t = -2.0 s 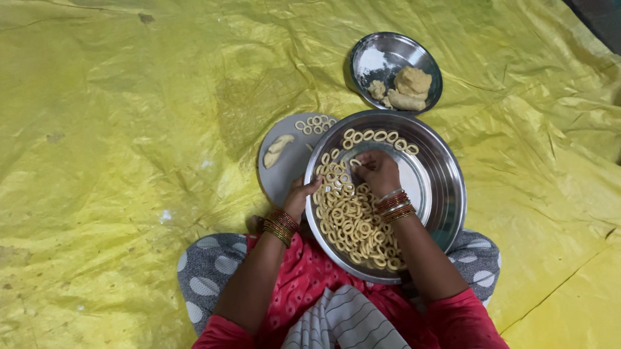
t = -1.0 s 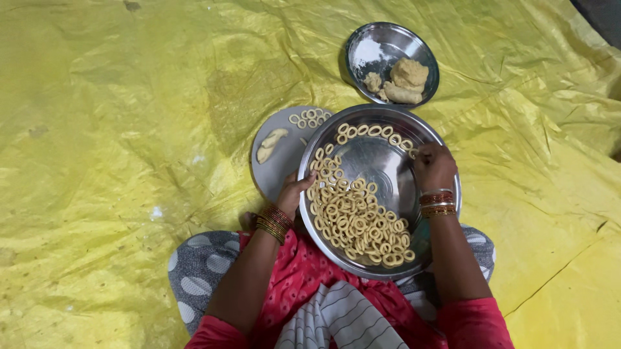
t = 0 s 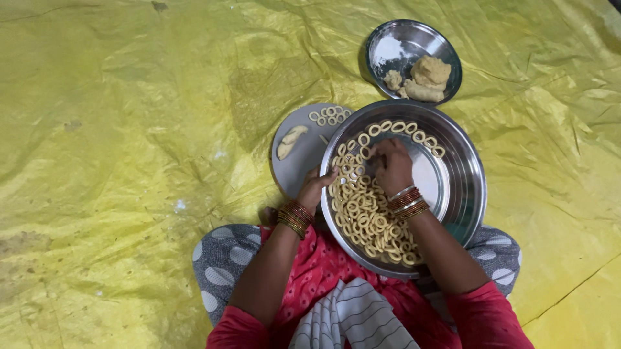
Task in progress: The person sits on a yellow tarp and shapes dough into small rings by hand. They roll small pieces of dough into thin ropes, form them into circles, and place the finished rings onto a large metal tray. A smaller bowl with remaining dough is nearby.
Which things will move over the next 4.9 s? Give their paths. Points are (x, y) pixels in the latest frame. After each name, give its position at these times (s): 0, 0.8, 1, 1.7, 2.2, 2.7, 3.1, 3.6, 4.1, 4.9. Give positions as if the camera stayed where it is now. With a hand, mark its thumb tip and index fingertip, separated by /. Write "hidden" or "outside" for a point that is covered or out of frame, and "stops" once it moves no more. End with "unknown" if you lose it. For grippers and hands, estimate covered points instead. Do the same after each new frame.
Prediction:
large steel tray: (404, 189) (401, 186) (401, 185) (400, 184) (400, 183) (397, 179) (396, 180) (374, 153) (387, 161) (378, 154)
left hand: (337, 168)/(342, 163) (329, 161)/(335, 170) (327, 160)/(335, 166) (326, 159)/(336, 158) (326, 158)/(335, 159) (332, 163)/(336, 155) (329, 159)/(333, 155) (298, 167)/(308, 156) (306, 168)/(313, 164) (300, 168)/(306, 157)
right hand: (381, 160)/(373, 152) (384, 177)/(366, 161) (389, 176)/(373, 156) (362, 179)/(342, 160) (349, 176)/(348, 165) (407, 153)/(425, 136) (464, 177)/(466, 178) (437, 186)/(448, 184) (358, 164)/(375, 134) (402, 188)/(416, 161)

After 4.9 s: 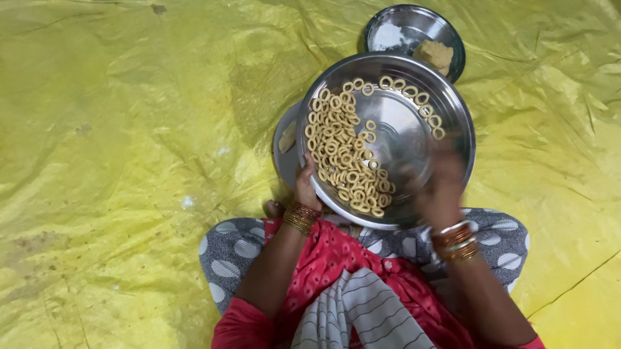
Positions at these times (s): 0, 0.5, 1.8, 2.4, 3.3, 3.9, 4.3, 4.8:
large steel tray: (385, 141) (349, 116) (201, 119) stops
dough ring: hidden hidden hidden (316, 169) (316, 169) (316, 169) (312, 174) (245, 127)
left hand: (309, 159)/(315, 148) (257, 143)/(272, 127) (253, 126)/(254, 122) (288, 148)/(299, 138) (295, 162)/(311, 143) (294, 149)/(294, 141) (280, 137)/(280, 130) (333, 149)/(341, 130)
right hand: (410, 173)/(423, 145) (419, 164)/(412, 160) (297, 132)/(282, 139) (320, 211)/(314, 183) (383, 154)/(387, 149) (318, 171)/(313, 161) (317, 173)/(316, 168) (260, 122)/(256, 120)

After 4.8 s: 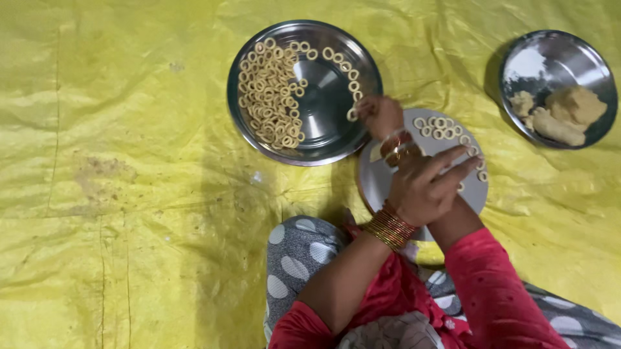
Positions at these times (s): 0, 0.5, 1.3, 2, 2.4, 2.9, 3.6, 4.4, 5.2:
dough ring: (483, 176) (483, 176) (483, 173) (483, 170) (453, 134) (348, 124) stops
dough ring: (479, 164) (479, 164) (479, 164) (479, 164) (479, 164) (479, 164) (479, 159) (479, 152) (332, 131)
left hand: (456, 175)/(480, 159) (443, 146)/(459, 132) (376, 118)/(378, 96) (229, 120)/(224, 108) (246, 103)/(240, 96) (250, 101)/(247, 91) (259, 99)/(258, 90) (276, 98)/(272, 89) (278, 98)/(279, 89)
right hand: (362, 111)/(357, 107) (361, 100)/(362, 101) (425, 106)/(425, 103) (480, 171)/(491, 171) (457, 135)/(463, 135) (350, 122)/(357, 117) (441, 111)/(447, 108) (489, 148)/(492, 149) (345, 125)/(345, 123)

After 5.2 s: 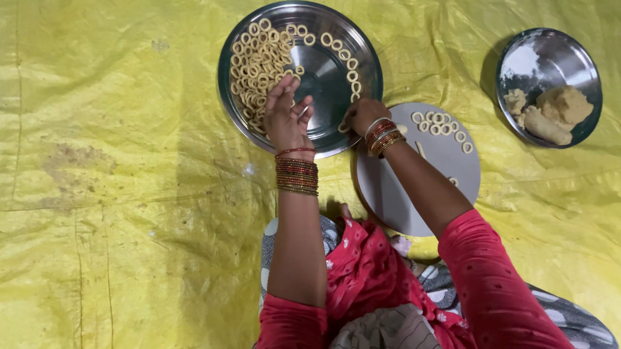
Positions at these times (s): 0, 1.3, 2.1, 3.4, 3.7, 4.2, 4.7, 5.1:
dough ring: (344, 127) (331, 142) stops
dough ring: (468, 147) (474, 145) (346, 126) (341, 132) stops
dough ring: (460, 137) (460, 137) (460, 137) (469, 136) (395, 121) (322, 141) stops
left hand: (288, 88)/(288, 78) (283, 89)/(281, 79) (275, 92)/(274, 83) (277, 92)/(273, 83) (272, 94)/(269, 83) (271, 91)/(269, 81) (272, 94)/(269, 82) (277, 91)/(275, 82)
right hand: (346, 119)/(347, 118) (477, 143)/(477, 141) (343, 131)/(342, 128) (470, 134)/(475, 132) (406, 117)/(404, 115) (326, 136)/(330, 130) (412, 104)/(413, 99) (462, 130)/(464, 125)

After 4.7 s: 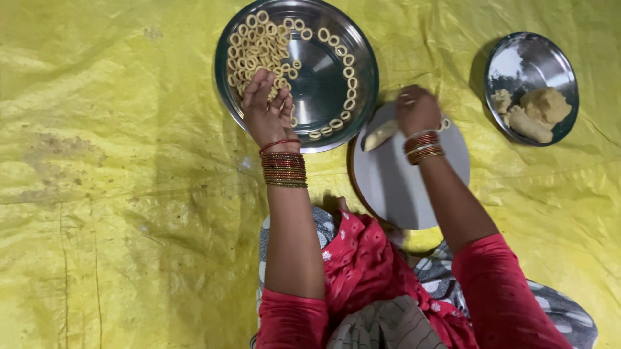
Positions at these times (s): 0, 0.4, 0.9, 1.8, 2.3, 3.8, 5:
dough ring: (445, 123) (446, 125) (370, 116) (293, 135) stops
dough ring: (439, 126) (439, 126) (439, 126) (439, 126) (433, 126) (302, 138) (302, 138)
dough ring: (439, 116) (439, 116) (439, 116) (439, 116) (439, 116) (439, 116) (335, 129)
left hand: (265, 83)/(262, 72) (271, 81)/(268, 72) (259, 82)/(256, 72) (250, 83)/(246, 74) (250, 84)/(247, 75) (251, 81)/(248, 72) (253, 80)/(252, 71)
right hand: (402, 99)/(403, 93) (448, 126)/(450, 121) (376, 114)/(375, 106) (323, 120)/(319, 118) (436, 124)/(441, 123) (355, 109)/(350, 105) (347, 125)/(344, 121)

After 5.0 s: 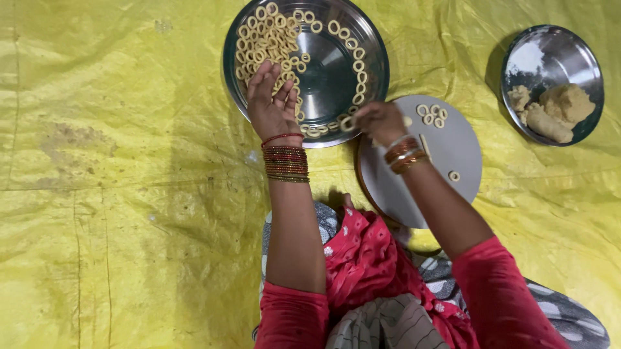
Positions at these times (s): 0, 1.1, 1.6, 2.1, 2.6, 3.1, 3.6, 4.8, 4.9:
dough ring: (347, 124) (332, 131) stops
dough ring: (442, 113) (448, 116) (445, 113) (348, 126) stops
dough ring: (439, 122) (439, 122) (439, 122) (439, 122) (439, 122) (439, 122) (437, 116) (359, 119) (359, 119)
right hand: (360, 121)/(356, 117) (451, 119)/(452, 111) (445, 110)/(455, 111) (354, 118)/(357, 117) (352, 117)/(356, 117) (439, 112)/(441, 107) (438, 115)/(443, 110) (411, 101)/(409, 95) (420, 106)/(418, 95)

